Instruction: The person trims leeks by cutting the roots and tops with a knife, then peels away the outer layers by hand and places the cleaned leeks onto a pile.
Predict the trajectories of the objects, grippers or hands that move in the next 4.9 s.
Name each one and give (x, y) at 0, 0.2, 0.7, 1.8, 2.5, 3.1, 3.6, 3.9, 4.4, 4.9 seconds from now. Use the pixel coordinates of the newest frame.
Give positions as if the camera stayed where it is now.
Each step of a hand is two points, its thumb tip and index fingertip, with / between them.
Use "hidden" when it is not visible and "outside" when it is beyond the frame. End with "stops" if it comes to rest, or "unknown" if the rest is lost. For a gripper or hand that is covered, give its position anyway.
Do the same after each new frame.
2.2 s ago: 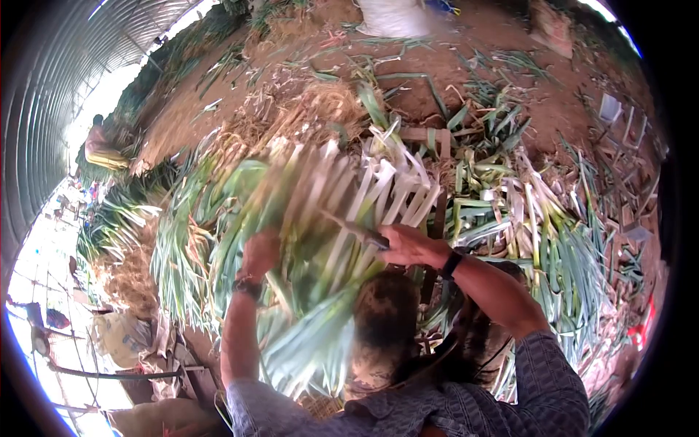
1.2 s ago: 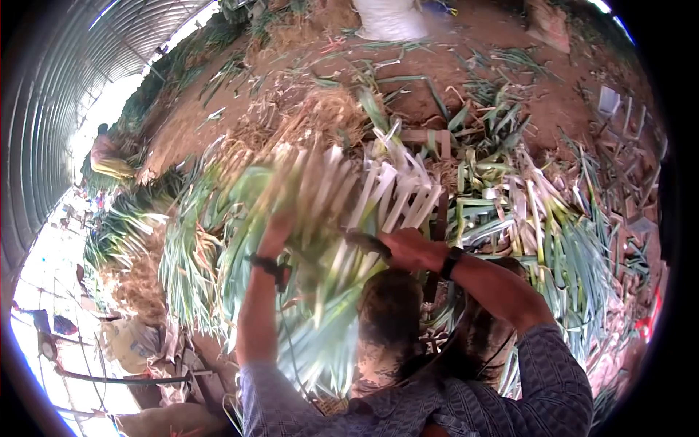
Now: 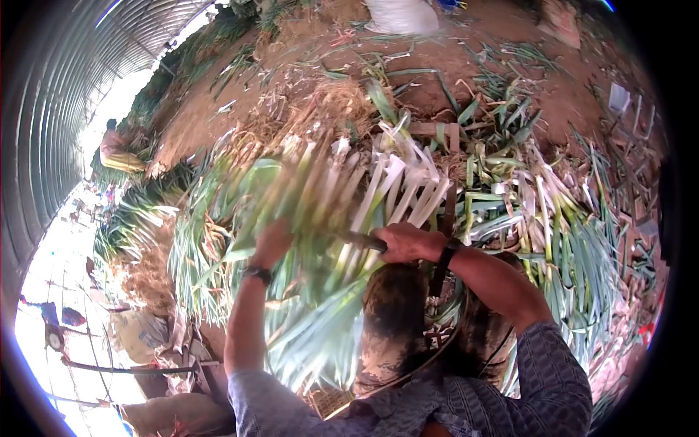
knife with dark handle: (355, 239) (361, 234) (371, 227) (366, 214) (369, 209) (380, 196) (380, 203) (387, 195) (391, 217) (381, 204)
leek with green leaves: (297, 224) (307, 215) (311, 222) (321, 235) (313, 237) (327, 223) (321, 226) (323, 227) (351, 240) (349, 254)
left hand: (290, 232)/(285, 223) (309, 228)/(301, 228) (321, 226)/(312, 221) (331, 250)/(325, 250) (324, 250)/(312, 247) (333, 212)/(329, 216) (320, 213)/(325, 219) (322, 212)/(327, 220) (355, 245)/(360, 240) (321, 217)/(315, 211)
right hand: (383, 256)/(380, 244) (387, 251)/(385, 240) (402, 250)/(399, 238) (396, 234)/(394, 221) (394, 231)/(389, 218) (397, 223)/(398, 208) (401, 227)/(403, 213) (403, 225)/(408, 212) (410, 239)/(415, 232) (397, 228)/(404, 216)

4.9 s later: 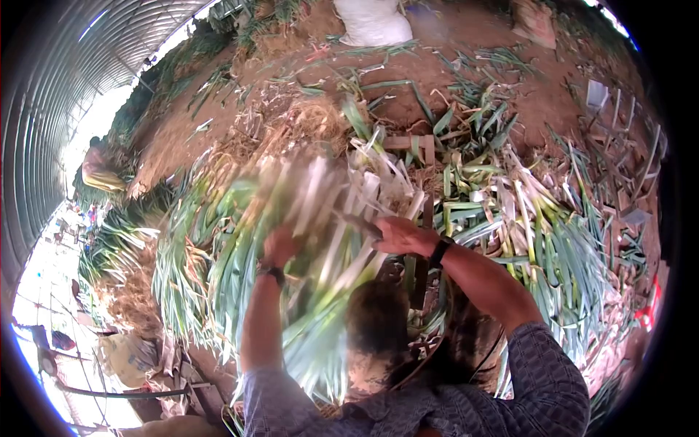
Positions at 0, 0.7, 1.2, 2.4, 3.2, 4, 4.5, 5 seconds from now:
knife with dark handle: (357, 223) (350, 258) (361, 238) (382, 188) (422, 168) (385, 203) (360, 242) (364, 238)
leek with long white stalk: (291, 229) (281, 244) (291, 215) (295, 175) (320, 189) (310, 202) (286, 203) (286, 214)
left hand: (298, 238)/(293, 232) (278, 271)/(278, 264) (294, 240)/(293, 234) (294, 179)/(290, 165) (319, 196)/(317, 192) (299, 215)/(299, 212) (281, 218)/(283, 209) (291, 235)/(290, 229)
right hand: (374, 245)/(380, 233) (381, 271)/(379, 262) (383, 256)/(377, 243) (398, 206)/(390, 192) (422, 186)/(422, 170) (404, 229)/(406, 218) (393, 259)/(388, 245) (389, 254)/(385, 242)

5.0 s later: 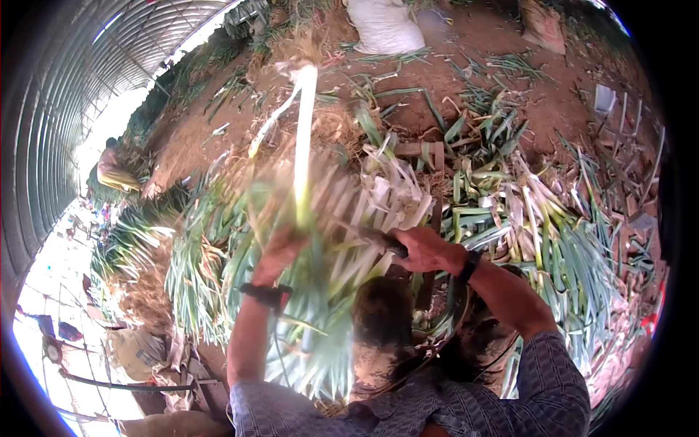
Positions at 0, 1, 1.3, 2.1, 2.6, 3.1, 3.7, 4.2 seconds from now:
leek with long white stalk: (301, 213) (284, 188) (294, 187) (317, 182) (307, 186) (306, 188) (309, 194) (304, 203)
left hand: (305, 233)/(304, 228) (291, 199)/(296, 196) (299, 203)/(300, 196) (314, 193)/(320, 192) (301, 192)/(313, 191) (305, 198)/(315, 199) (309, 209)/(312, 205) (293, 203)/(308, 204)
right hand: (397, 253)/(393, 241) (381, 255)/(376, 243) (383, 254)/(381, 240) (386, 254)/(387, 240) (385, 257)/(385, 242) (385, 258)/(386, 245) (386, 259)/(385, 243) (390, 263)/(389, 248)

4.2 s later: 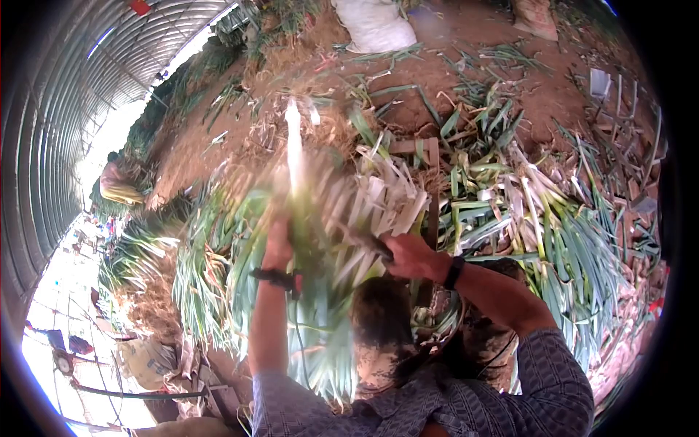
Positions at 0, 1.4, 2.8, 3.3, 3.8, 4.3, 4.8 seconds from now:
knife with dark handle: (366, 240) (368, 224) (373, 224) stops
leek with long white stalk: (298, 208) (317, 246) (317, 269) (323, 275) (333, 279) (334, 276) (323, 280)
left hand: (288, 208)/(303, 208) (323, 259)/(320, 256) (317, 281)/(315, 280) (327, 290)/(316, 286) (336, 301)/(325, 292) (337, 302)/(326, 290) (326, 302)/(325, 297)
right hand: (386, 262)/(384, 247) (381, 244)/(385, 231) (395, 246)/(393, 235) (399, 245)/(397, 235) (404, 247)/(402, 239) (400, 248)/(403, 243) (398, 245)/(402, 241)

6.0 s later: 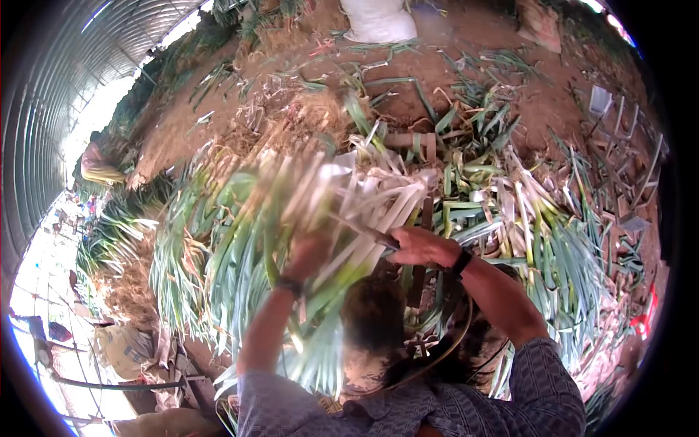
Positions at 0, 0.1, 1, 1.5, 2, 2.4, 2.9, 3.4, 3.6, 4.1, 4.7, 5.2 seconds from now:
knife with dark handle: (369, 232) (368, 220) (351, 245) (355, 232) (357, 236) (358, 238) (348, 254) (344, 249) (352, 240) (340, 250) (347, 242) (346, 245)
leek with long white stalk: (325, 246) (348, 258) (324, 270) (324, 270) (324, 270) (324, 270) hidden hidden hidden hidden hidden hidden
bunch of untrimmed leeks: (213, 202) (213, 202) (213, 202) (198, 211) (233, 224) (229, 220) stops
left hand: (326, 247)/(326, 236) (348, 255)/(349, 242) (286, 257)/(279, 241) (210, 226)/(196, 214) (250, 230)/(236, 226) (252, 228)/(247, 218) (274, 275)/(271, 265) (285, 267)/(276, 251) (264, 257)/(256, 241) (277, 250)/(268, 242) (184, 239)/(167, 226) (272, 260)/(263, 257)
right hand: (390, 258)/(396, 245) (382, 248)/(388, 238) (374, 263)/(379, 254) (376, 255)/(379, 246) (372, 260)/(378, 249) (378, 260)/(384, 251) (376, 270)/(376, 263) (373, 270)/(374, 259) (372, 265)/(376, 252) (366, 271)/(364, 257) (370, 264)/(370, 248) (370, 267)/(369, 251)

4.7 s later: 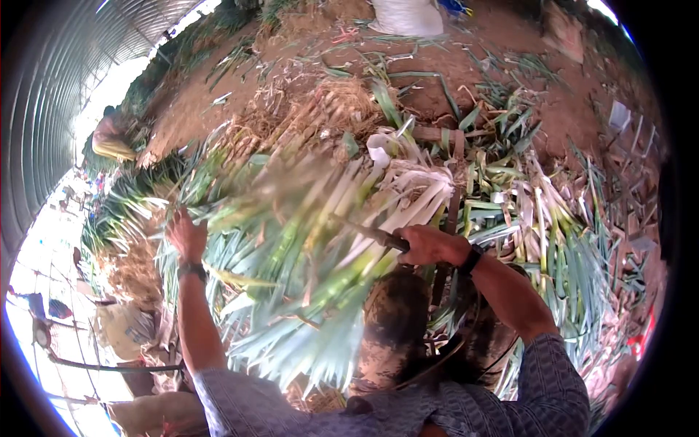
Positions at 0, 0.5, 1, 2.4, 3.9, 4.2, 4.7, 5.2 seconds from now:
knife with dark handle: (377, 234) (376, 237) (387, 240) (354, 265) (380, 259) (389, 237) (390, 220) (382, 233)
leek with dark green leaves: hidden (290, 230) (316, 250) (291, 257) (337, 257) (332, 234) (339, 216) (325, 260)
left hand: (199, 221)/(182, 206) (293, 248)/(282, 244) (332, 271)/(321, 264) (280, 266)/(289, 246) (339, 275)/(344, 266) (340, 245)/(334, 247) (350, 197)/(352, 200) (313, 237)/(332, 249)
right hand: (400, 258)/(399, 242) (399, 261)/(398, 245) (417, 261)/(410, 248) (384, 297)/(381, 278) (407, 283)/(410, 265) (406, 264)/(410, 247) (408, 250)/(410, 235) (409, 260)/(409, 243)

